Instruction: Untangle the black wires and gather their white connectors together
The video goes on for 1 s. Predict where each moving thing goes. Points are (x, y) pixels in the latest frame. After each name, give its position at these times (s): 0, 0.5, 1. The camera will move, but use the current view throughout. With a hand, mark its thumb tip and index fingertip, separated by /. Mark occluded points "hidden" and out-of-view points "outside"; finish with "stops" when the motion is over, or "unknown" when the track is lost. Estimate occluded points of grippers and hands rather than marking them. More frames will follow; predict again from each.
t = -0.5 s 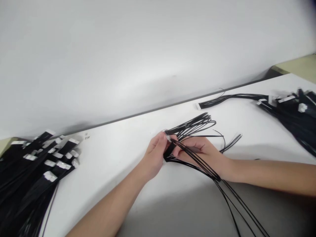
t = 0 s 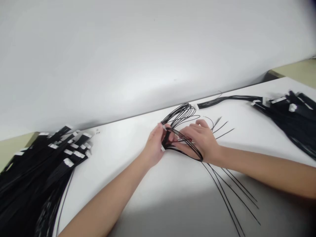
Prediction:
right hand: (175, 141)/(182, 139) (200, 135)/(199, 141) (217, 121)/(216, 106)

